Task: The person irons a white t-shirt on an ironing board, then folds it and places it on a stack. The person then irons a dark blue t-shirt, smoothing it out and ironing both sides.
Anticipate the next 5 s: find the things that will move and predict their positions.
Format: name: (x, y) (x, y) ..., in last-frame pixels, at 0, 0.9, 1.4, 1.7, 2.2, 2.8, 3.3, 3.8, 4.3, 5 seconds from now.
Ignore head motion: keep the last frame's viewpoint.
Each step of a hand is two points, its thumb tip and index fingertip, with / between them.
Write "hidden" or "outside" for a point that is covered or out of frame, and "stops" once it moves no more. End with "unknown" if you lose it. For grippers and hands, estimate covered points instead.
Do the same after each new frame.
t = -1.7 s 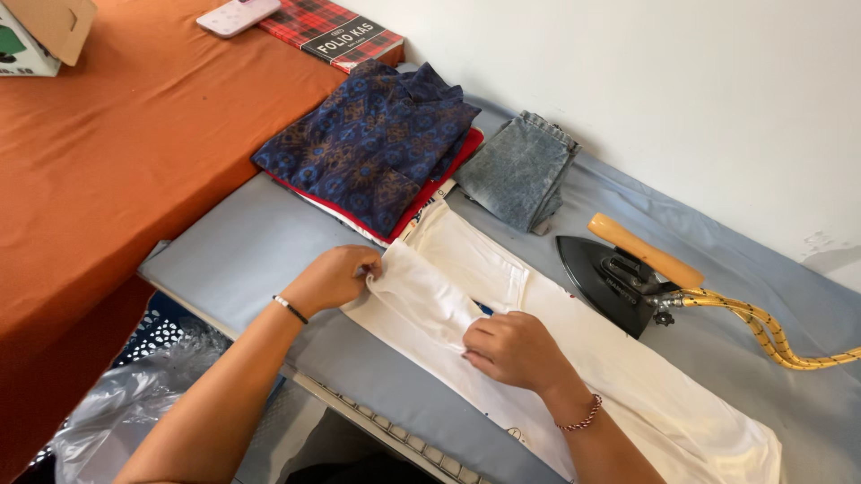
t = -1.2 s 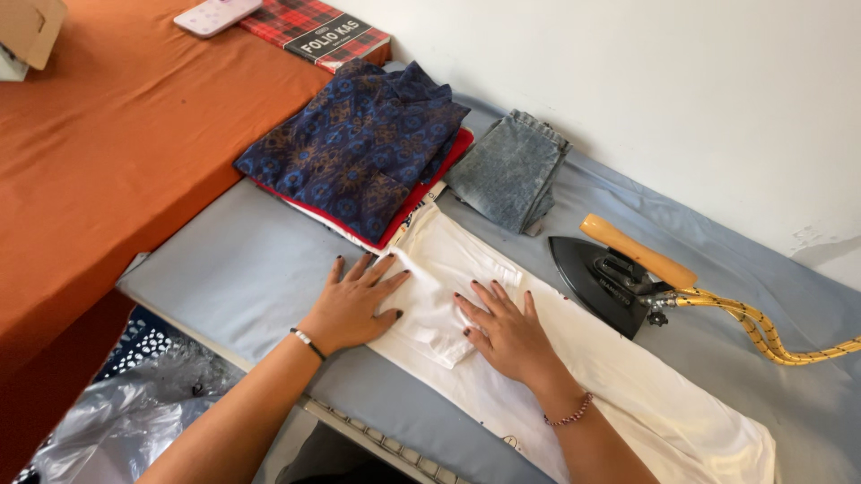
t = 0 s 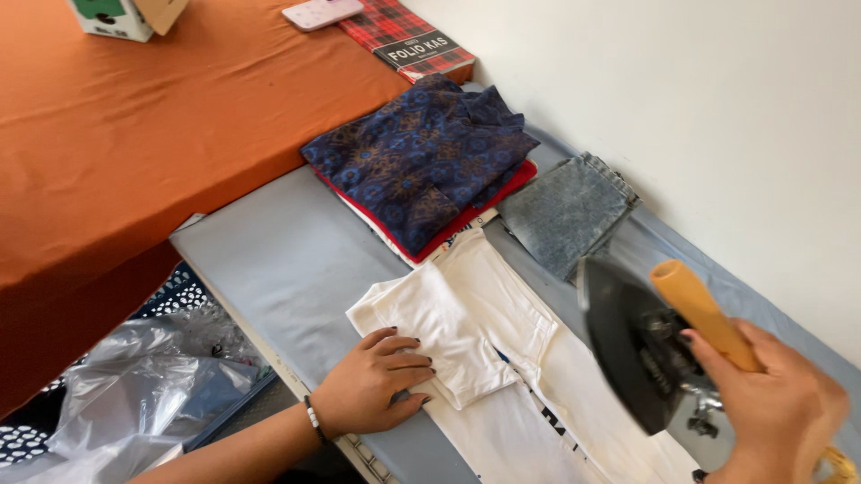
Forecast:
black iron with wooden handle: (659, 350) (455, 335) (447, 327) (446, 339) (455, 324) (470, 317) (529, 320) (558, 318) (663, 370) (695, 370)
left hand: (420, 401)/(428, 376) (410, 388)/(415, 372) (410, 384)/(411, 367) (410, 383)/(413, 370) (410, 380)/(413, 364) (407, 379)/(416, 359) (411, 380)/(418, 361) (405, 375)/(415, 352) (398, 377)/(411, 357) outside
right hand: (697, 336)/(733, 329) (464, 320)/(485, 294) (457, 309)/(481, 284) (460, 317)/(480, 300) (480, 308)/(490, 268) (491, 301)/(502, 261) (554, 300)/(562, 269) (587, 305)/(590, 276) (698, 368)/(717, 333) outside

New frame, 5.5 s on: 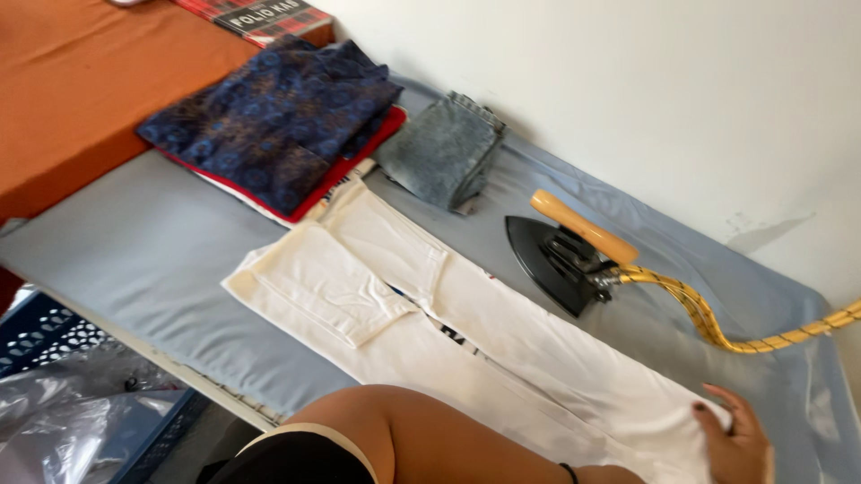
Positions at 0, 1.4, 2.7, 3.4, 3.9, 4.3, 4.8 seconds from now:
white printed t-shirt: (464, 352) (389, 288) (392, 296) stops
left hand: outside (279, 256)/(294, 227) (286, 240)/(292, 203) (331, 202)/(330, 196) (380, 186)/(359, 193) (359, 176)/(362, 175) (367, 174)/(365, 177)
right hand: (697, 409)/(707, 391) (417, 222)/(416, 202) (423, 307)/(422, 280) (422, 309)/(422, 281) (479, 277)/(486, 259) (502, 278)/(506, 281) (500, 281)/(505, 282)

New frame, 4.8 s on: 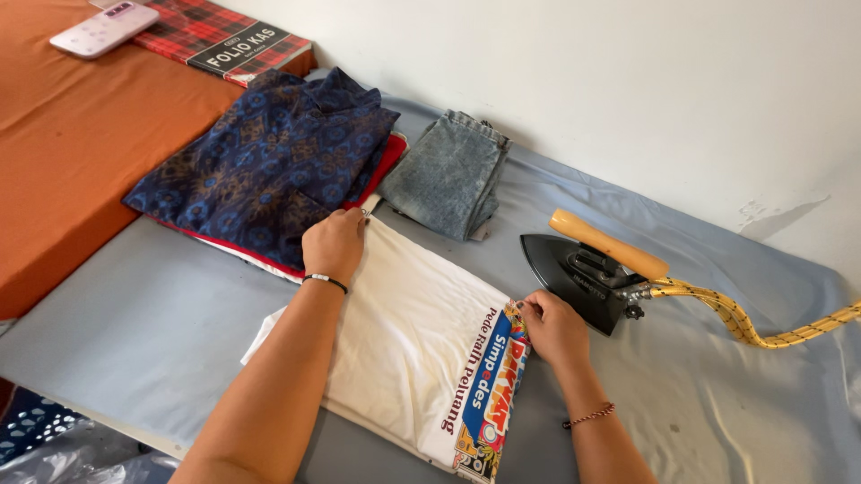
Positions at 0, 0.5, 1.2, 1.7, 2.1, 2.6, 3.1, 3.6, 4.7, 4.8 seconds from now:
black iron with wooden handle: (585, 273) (585, 273) (585, 273) (585, 273) (585, 273) (585, 273) (583, 289) (551, 293) (482, 308) (483, 305)
left hand: (362, 219)/(360, 222) (358, 229)/(350, 226) (286, 357)/(278, 358) (252, 351)/(250, 352) (433, 326)/(441, 300) (417, 295)/(419, 256) (419, 296)/(414, 251) (417, 293)/(408, 249) (394, 274)/(395, 239) (395, 273)/(394, 238)
right hand: (523, 307)/(528, 306) (506, 311)/(514, 294) (429, 471)/(418, 345) outside/(413, 357) outside/(388, 388) (513, 379)/(499, 318) (601, 273)/(617, 269) (583, 282)/(597, 251) (506, 290)/(510, 266) (505, 289)/(512, 266)

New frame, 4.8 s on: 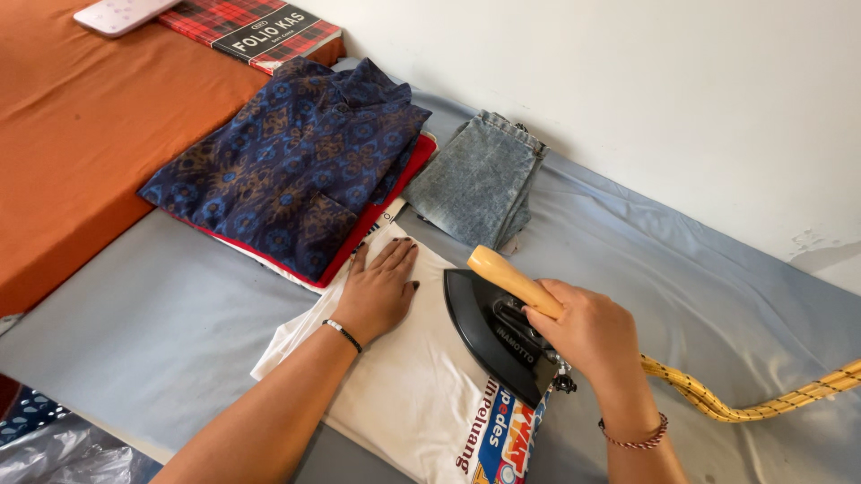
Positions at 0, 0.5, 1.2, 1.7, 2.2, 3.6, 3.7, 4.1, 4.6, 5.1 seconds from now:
black iron with wooden handle: (503, 328) (500, 327) (504, 336) (463, 300) (512, 346) (481, 425) (485, 403) (475, 426) (478, 442) (474, 448)
left hand: (410, 284)/(412, 247) (408, 280)/(414, 245) (403, 231)/(406, 238) (404, 232)/(407, 238) (405, 230)/(408, 237) (405, 238)/(408, 235) (408, 255)/(414, 232) (372, 470)/(385, 453) (369, 474)/(383, 468) (365, 480)/(377, 475)
right hand: (529, 314)/(537, 289) (526, 313)/(535, 292) (529, 319)/(538, 298) (478, 276)/(494, 268) (538, 325)/(552, 317) (520, 415)/(527, 384) (524, 389)/(539, 376) (514, 423)/(524, 407) (517, 443)/(531, 427) (512, 450)/(526, 433)

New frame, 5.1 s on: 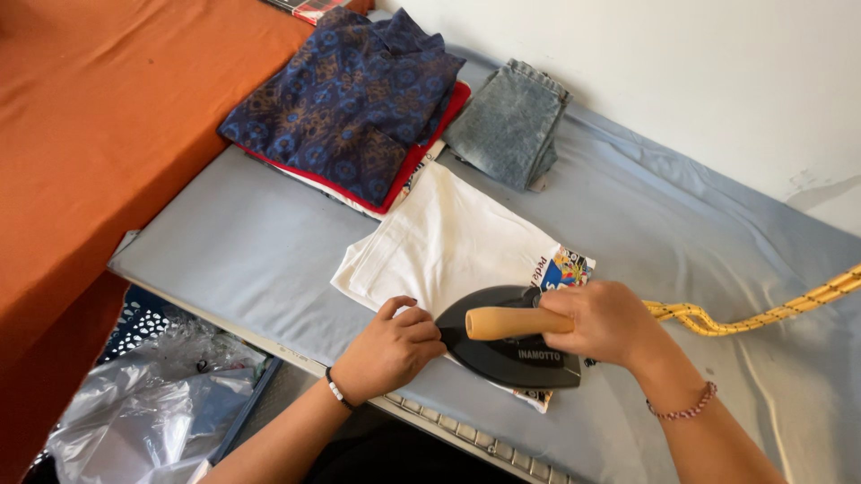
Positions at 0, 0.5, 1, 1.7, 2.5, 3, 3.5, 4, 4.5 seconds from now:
black iron with wooden handle: (514, 337) (507, 319) (493, 300) (432, 313) (443, 270) (459, 261) (474, 209) (500, 320) (539, 308)
left hand: (432, 354)/(441, 351) (361, 276)/(348, 275) (353, 272)/(348, 273) (352, 274)/(351, 272) (348, 276)/(346, 280) stops
right hand: (549, 332)/(560, 319) (541, 303)/(559, 298) (528, 281)/(547, 279) (476, 302)/(487, 285) (479, 255)/(493, 247) (494, 247)/(502, 241) (499, 189)/(511, 187) (534, 303)/(540, 294) (570, 292)/(582, 286)

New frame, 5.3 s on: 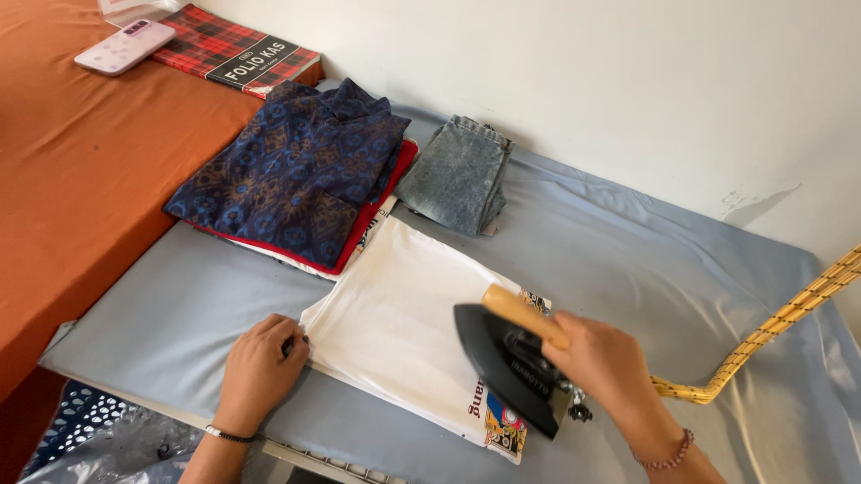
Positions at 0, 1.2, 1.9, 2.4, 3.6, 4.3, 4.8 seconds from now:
white printed t-shirt: (420, 329) (435, 339) (481, 372) (653, 179) (528, 337) stops
black iron with wooden handle: (514, 360) (712, 394) (712, 394) (712, 394) (666, 374) (667, 354) (626, 346)
left hand: (300, 342)/(295, 342) (487, 320)/(504, 284) (526, 309)/(536, 297) (598, 115)/(608, 103) (579, 437)/(599, 393) (565, 440)/(577, 389) (560, 440)/(573, 392)
right hand: (550, 340)/(562, 333) (512, 439)/(530, 439) (596, 439)/(601, 425) (775, 239)/(782, 217) (680, 339)/(686, 312) (685, 339)/(698, 296) (639, 331)/(646, 291)

